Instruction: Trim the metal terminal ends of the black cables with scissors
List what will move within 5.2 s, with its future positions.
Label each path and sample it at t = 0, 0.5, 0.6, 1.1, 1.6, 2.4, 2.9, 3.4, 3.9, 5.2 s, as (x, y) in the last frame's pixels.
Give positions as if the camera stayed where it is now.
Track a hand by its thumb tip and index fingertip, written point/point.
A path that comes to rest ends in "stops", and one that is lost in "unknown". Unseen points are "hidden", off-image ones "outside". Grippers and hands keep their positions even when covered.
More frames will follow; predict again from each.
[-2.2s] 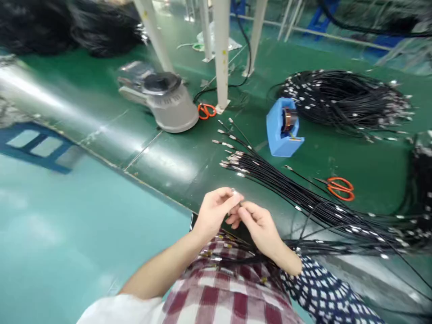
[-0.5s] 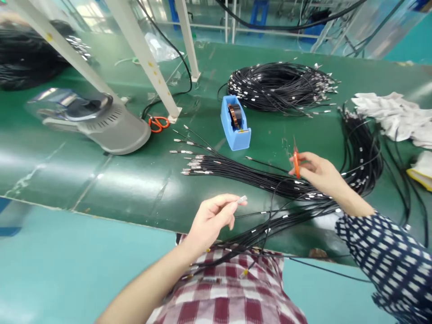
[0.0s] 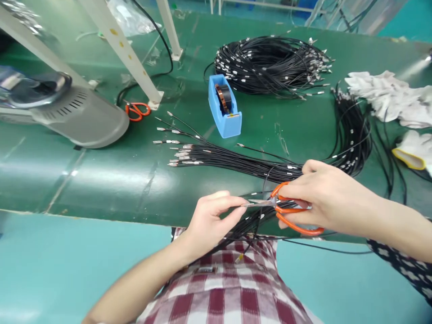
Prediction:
orange-handled scissors: (283, 205) (285, 211) (285, 212) (283, 218) (281, 218) (278, 218) (268, 189) (263, 180) (255, 177) (274, 211)
black cable with metal terminal: (250, 193) (247, 194) (247, 194) (246, 195) (246, 194) (250, 196) (240, 202) (225, 203) (236, 196) (241, 203)
left hand: (243, 207)/(249, 206) (247, 212)/(252, 212) (246, 213)/(252, 213) (244, 218)/(250, 217) (244, 217)/(248, 217) (243, 216)/(250, 217) (241, 203)/(243, 210) unknown

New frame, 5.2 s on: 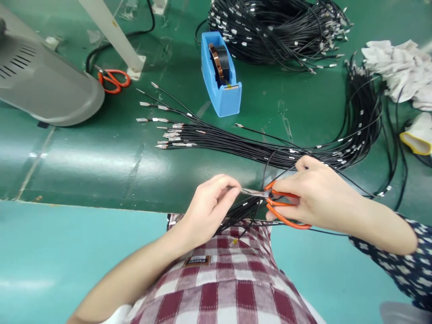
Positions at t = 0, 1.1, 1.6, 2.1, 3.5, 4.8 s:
right hand: (267, 203)/(289, 203) (267, 219)/(281, 217) (265, 216)/(285, 210) (265, 201)/(288, 204) (265, 216)/(291, 210) (267, 205)/(290, 206)

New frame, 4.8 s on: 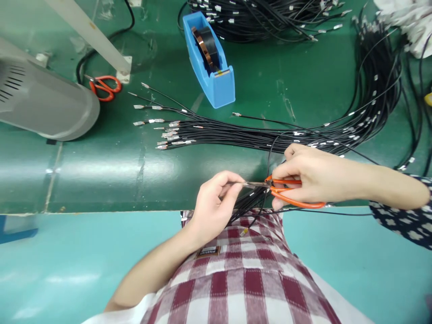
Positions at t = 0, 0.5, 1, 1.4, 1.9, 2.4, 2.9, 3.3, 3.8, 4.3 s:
orange-handled scissors: (279, 188) (277, 189) (265, 158) (257, 157) (259, 174) (280, 182) (279, 184) (279, 188) (279, 189) (279, 193)
black cable with metal terminal: (243, 184) (243, 185) (234, 174) (226, 179) (235, 180) (240, 170) stops
left hand: (240, 184)/(244, 187) (240, 185)/(244, 188) (229, 175)/(232, 173) (230, 182)/(232, 176) (236, 183)/(240, 183) (235, 187)/(241, 186) (238, 190)/(241, 192) (238, 193)/(244, 194) (238, 195)/(244, 196) (237, 199)/(245, 200)
right hand: (273, 193)/(298, 192) (273, 184)/(295, 190) (246, 171)/(256, 169) (236, 179)/(247, 172) (245, 178)/(252, 176) (273, 190)/(290, 187) (272, 185)/(296, 188) (279, 184)/(303, 194) (275, 191)/(301, 193) (276, 194)/(305, 194)

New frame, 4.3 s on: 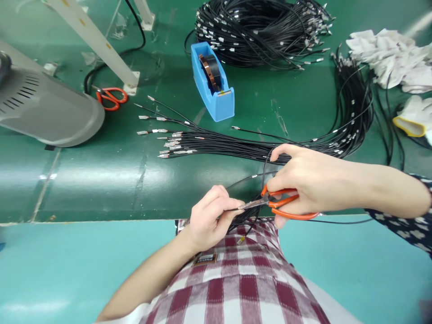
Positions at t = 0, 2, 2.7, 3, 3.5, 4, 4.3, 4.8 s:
orange-handled scissors: (275, 201) (277, 126) stops
black cable with metal terminal: (242, 180) (231, 191) (225, 193) (229, 192) (231, 191) stops
left hand: (237, 207)/(245, 207) (199, 177)/(204, 184) (201, 179)/(205, 188) stops
right hand: (273, 202)/(299, 201) (281, 125)/(277, 123) (229, 78)/(231, 86) (218, 94)/(232, 84) (232, 107)/(243, 69) (239, 82)/(239, 79) (237, 79)/(239, 80) (247, 93)/(251, 96)

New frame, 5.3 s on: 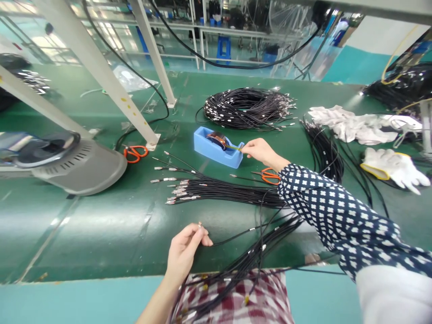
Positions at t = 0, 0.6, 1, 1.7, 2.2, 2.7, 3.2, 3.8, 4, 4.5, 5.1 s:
black cable with metal terminal: (232, 238) (231, 246) (206, 233) (198, 231) (207, 234) (210, 233) (211, 234) (212, 228) (208, 228) stops
small piece of amber tape: hidden (238, 184) (221, 234) (215, 230) (214, 231) (209, 232) (210, 232) (212, 228) stops
left hand: (204, 228)/(205, 237) (208, 238)/(210, 241) (219, 236)/(217, 230) (210, 228)/(207, 232) (210, 235)/(208, 221) (213, 237)/(211, 221) (214, 239)/(212, 223) (209, 228)/(211, 225) (208, 225)/(208, 227) (207, 224)/(206, 227) (213, 231)/(205, 237)
right hand: (240, 151)/(241, 150) (235, 186)/(236, 188) (223, 229)/(224, 237) (217, 226)/(213, 222) (214, 231)/(217, 233) (210, 231)/(215, 235) (209, 231)/(215, 235) (213, 231)/(217, 236) (213, 227)/(214, 235) (209, 229)/(208, 221) (211, 226)/(212, 230)

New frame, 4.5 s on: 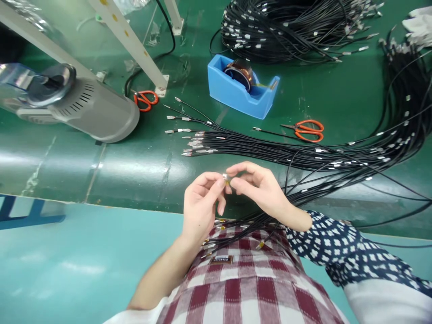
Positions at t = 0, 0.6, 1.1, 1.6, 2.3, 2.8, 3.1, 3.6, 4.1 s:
black cable with metal terminal: (225, 182) (226, 184) (231, 183) (226, 183) (234, 190) (232, 192) (230, 192) (227, 190) (226, 191)
left hand: (226, 178)/(224, 181) (233, 185)/(224, 190) (235, 186)/(236, 188) (232, 185)/(228, 188) (226, 179)/(235, 179) (227, 186)/(228, 189) (226, 187)/(226, 183) (223, 182)/(225, 184) (209, 171)/(226, 171)
right hand: (228, 183)/(227, 175) (231, 180)/(232, 184) (232, 179)/(235, 183) (237, 177)/(236, 174) (236, 194)/(234, 203) (232, 201)/(236, 207) (232, 198)/(236, 205) (230, 195)/(232, 196) (228, 195)/(230, 200)

